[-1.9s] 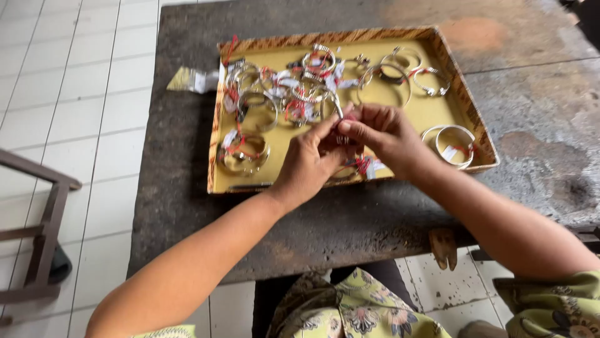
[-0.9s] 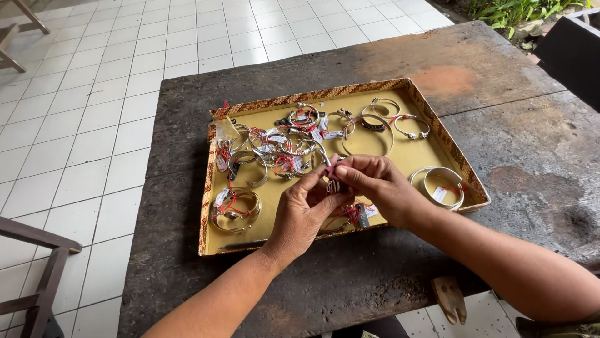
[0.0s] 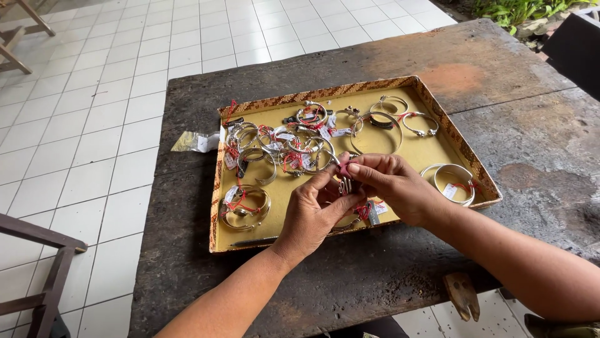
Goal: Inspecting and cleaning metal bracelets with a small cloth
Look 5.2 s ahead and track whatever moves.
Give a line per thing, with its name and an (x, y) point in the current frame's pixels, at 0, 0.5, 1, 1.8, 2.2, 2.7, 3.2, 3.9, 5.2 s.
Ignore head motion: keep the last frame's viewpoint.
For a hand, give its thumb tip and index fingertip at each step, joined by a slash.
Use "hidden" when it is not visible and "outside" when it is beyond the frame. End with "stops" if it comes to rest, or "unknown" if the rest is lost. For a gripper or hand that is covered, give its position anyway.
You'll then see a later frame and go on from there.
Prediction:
small maroon polishing cloth: (345, 169) (345, 177) (348, 184) (351, 181) (347, 185) (348, 185) (346, 186) (349, 180) (346, 165)
left hand: (358, 195)/(347, 161) (362, 196)/(347, 156) (360, 196)/(347, 155) (359, 196)/(346, 155) (353, 193)/(337, 152) (357, 195)/(347, 159) (358, 200)/(347, 160) (349, 193)/(340, 156) (351, 192)/(339, 152)
right hand: (347, 166)/(342, 176) (349, 176)/(341, 177) (349, 175)/(342, 179) (338, 184)/(341, 182) (347, 187)/(339, 177) (348, 188)/(344, 186) (347, 174)/(347, 185) (338, 187)/(335, 183) (348, 165)/(339, 147)

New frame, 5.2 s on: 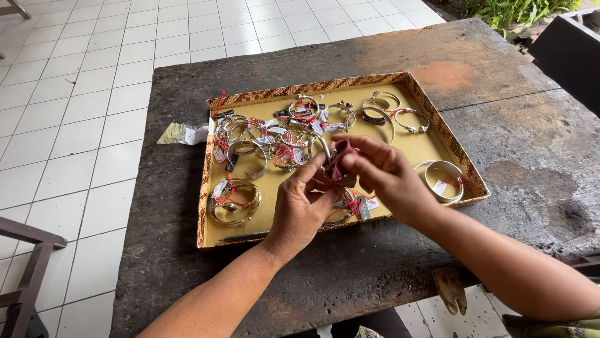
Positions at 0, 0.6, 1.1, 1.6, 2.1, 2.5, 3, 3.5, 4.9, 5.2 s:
small maroon polishing cloth: (339, 160) (345, 172) (341, 166) (338, 177) (337, 169) (336, 169) (344, 161) (342, 169) (345, 163) (364, 133)
left hand: (344, 187)/(333, 147) (351, 190)/(345, 152) (349, 190)/(341, 153) (338, 187)/(329, 156) (346, 185)/(343, 162) (346, 187)/(340, 160) (346, 184)/(341, 165) (343, 181)/(341, 172) (351, 188)/(344, 182) (340, 180)/(336, 172)
right hand: (342, 160)/(333, 142) (331, 176)/(341, 164) (338, 163)/(349, 158) (327, 181)/(341, 173) (328, 169)/(338, 165) (328, 167)/(338, 162) (335, 162)/(343, 155) (329, 177)/(334, 170) (341, 156)/(347, 152) (358, 134)/(363, 128)

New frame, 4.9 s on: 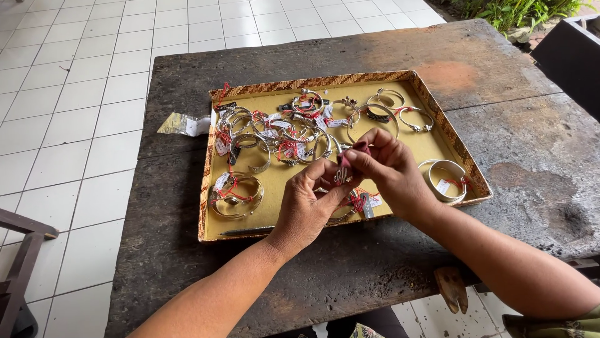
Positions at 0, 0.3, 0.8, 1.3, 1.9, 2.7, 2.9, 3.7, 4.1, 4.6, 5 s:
silver bangle bracelet: (337, 161) (333, 154) (343, 156) (330, 147) (332, 156) (341, 157) (338, 158) (338, 160) (341, 160) (344, 160) (328, 153)
small maroon polishing cloth: (352, 160) (372, 129) (353, 157) (371, 127) (344, 164) (353, 156) (348, 168) (349, 158) (349, 157) (359, 163) (364, 141)
left hand: (357, 184)/(350, 179) (347, 177)/(342, 168) (349, 175)/(348, 178) (339, 171)/(340, 168) (344, 169)/(343, 175) (355, 177)/(352, 182) (346, 176)/(346, 176) (346, 182)/(344, 183) (356, 184)/(353, 182) (354, 187)/(351, 183) (345, 176)/(343, 175)
right hand: (348, 152)/(354, 149) (366, 130)/(371, 124) (349, 158)/(355, 149) (373, 123)/(367, 126) (340, 165)/(341, 165) (346, 152)/(343, 162) (337, 173)/(344, 165) (340, 156)/(340, 165) (343, 153)/(341, 163) (356, 149)/(350, 163) (359, 139)/(356, 138)

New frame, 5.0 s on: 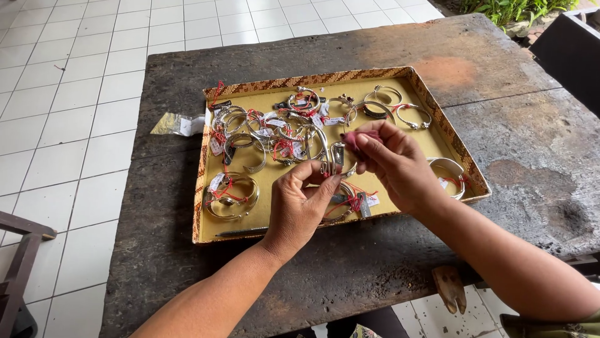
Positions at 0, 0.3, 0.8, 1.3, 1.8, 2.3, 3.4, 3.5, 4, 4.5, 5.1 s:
silver bangle bracelet: (324, 153) (331, 154) (334, 151) (314, 159) (315, 155) (347, 189) (354, 189) (347, 185) (333, 178) (347, 186) (349, 189)
small maroon polishing cloth: (361, 141) (345, 163) (348, 155) (335, 188) (355, 154) (346, 166) (355, 170) (353, 170) (354, 145) (355, 159) (346, 179)
left hand: (341, 177)/(340, 176) (345, 175)/(344, 177) (342, 177)/(339, 177) (304, 153)/(309, 116) (333, 198)/(310, 107) (370, 225)/(355, 150) (370, 225)/(360, 163) (365, 220)/(355, 158) (364, 211)/(329, 145) (371, 222)/(350, 158) (374, 221)/(351, 165)
right hand: (356, 139)/(353, 137) (336, 166)/(340, 155) (344, 153)/(338, 160) (329, 190)/(321, 189) (353, 159)/(356, 154) (332, 170)/(346, 163) (334, 179)/(333, 192) (337, 174)/(329, 182) (349, 152)/(342, 151) (340, 168)/(346, 167) (331, 172)/(328, 172)

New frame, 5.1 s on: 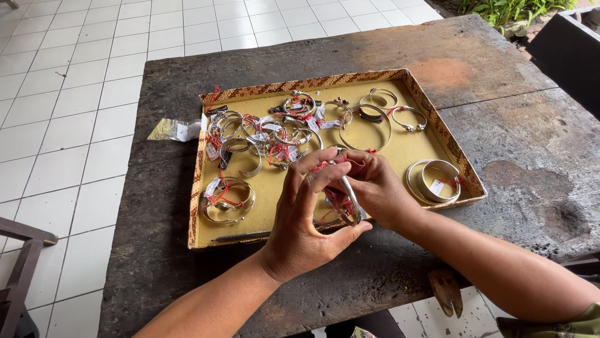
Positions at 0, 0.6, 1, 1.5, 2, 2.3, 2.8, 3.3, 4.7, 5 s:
silver bangle bracelet: (344, 192) (333, 188) (332, 186) (313, 171) (341, 192) (332, 184) (340, 186) (337, 188) (314, 160) (325, 158)
small maroon polishing cloth: (341, 182) (323, 182) (320, 179) (320, 178) (328, 177) (320, 182) (331, 193) (330, 190) (319, 130) (321, 118)
left hand: (369, 223)/(345, 168) (365, 219)/(332, 151) (363, 215)/(327, 145) (340, 197)/(307, 136) (364, 222)/(346, 167) (354, 212)/(329, 152) (360, 213)/(338, 157) (361, 216)/(337, 160) (310, 169)/(322, 190) (322, 175)/(334, 184)
right hand: (326, 175)/(324, 175) (320, 181)/(320, 171) (316, 178)/(316, 171) (318, 188)/(314, 182) (328, 175)/(335, 162) (319, 181)/(320, 173) (318, 175)/(321, 169) (325, 167)/(334, 168) (334, 148)/(308, 135) (329, 131)/(322, 125)

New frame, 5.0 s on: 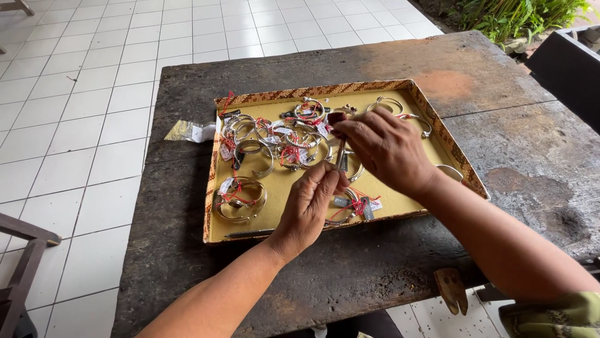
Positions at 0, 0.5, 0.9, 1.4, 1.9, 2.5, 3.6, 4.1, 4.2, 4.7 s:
silver bangle bracelet: (340, 158) (324, 163) (344, 159) (346, 158) (347, 150) (345, 150) (353, 150) (348, 154) (347, 153) (355, 155)
small maroon polishing cloth: (337, 120) (327, 149) (343, 132) (351, 125) (348, 127) (354, 126) (356, 126) (346, 133) (350, 131) (357, 125)
left hand: (337, 173)/(348, 183) (324, 166)/(334, 183) (347, 179)/(354, 193) (336, 171)/(348, 190) (337, 173)/(345, 192) (337, 166)/(349, 182) (341, 169)/(351, 180) (340, 171)/(348, 184) (339, 170)/(346, 183) (345, 180)/(350, 190)
right hand: (345, 132)/(338, 127) (328, 166)/(322, 161) (346, 142)/(338, 132) (357, 133)/(349, 131) (346, 134)/(340, 127) (348, 134)/(346, 127) (350, 132)/(350, 125) (342, 142)/(339, 139) (351, 136)/(349, 128) (358, 136)/(354, 126)

